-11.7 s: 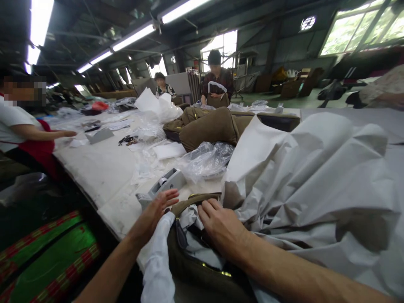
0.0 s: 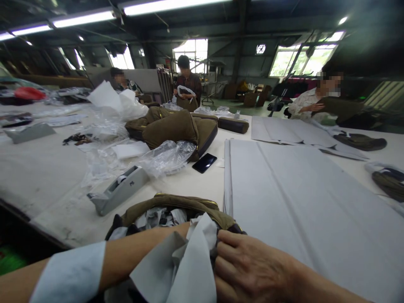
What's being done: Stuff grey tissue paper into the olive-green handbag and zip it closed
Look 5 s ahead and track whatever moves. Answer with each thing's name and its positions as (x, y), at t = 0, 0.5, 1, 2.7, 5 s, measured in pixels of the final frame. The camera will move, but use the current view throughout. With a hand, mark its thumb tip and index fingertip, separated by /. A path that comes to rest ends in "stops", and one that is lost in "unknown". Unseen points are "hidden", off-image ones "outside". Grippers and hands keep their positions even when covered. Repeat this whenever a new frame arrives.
olive-green handbag: (174, 244) (171, 246) (179, 253) (166, 253) (188, 250)
crumpled grey tissue paper: (186, 265) (192, 260) (196, 255) (158, 241) (184, 242)
right hand: (214, 285)/(221, 284) (200, 289)/(217, 272) (213, 278)/(207, 264) (177, 255)/(175, 257) (200, 245)/(197, 227)

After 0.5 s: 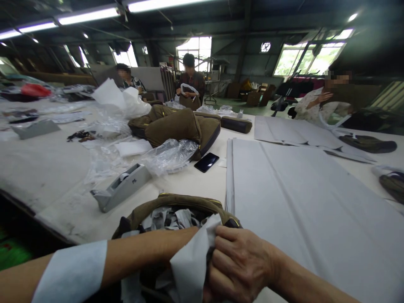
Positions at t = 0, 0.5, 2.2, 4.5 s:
olive-green handbag: (174, 246) (182, 253) (168, 252) (189, 250)
crumpled grey tissue paper: (194, 261) (198, 256) (160, 240) (186, 241)
right hand: (203, 291)/(220, 274) (216, 280)/(209, 265) (179, 255)/(177, 256) (202, 245)/(199, 227)

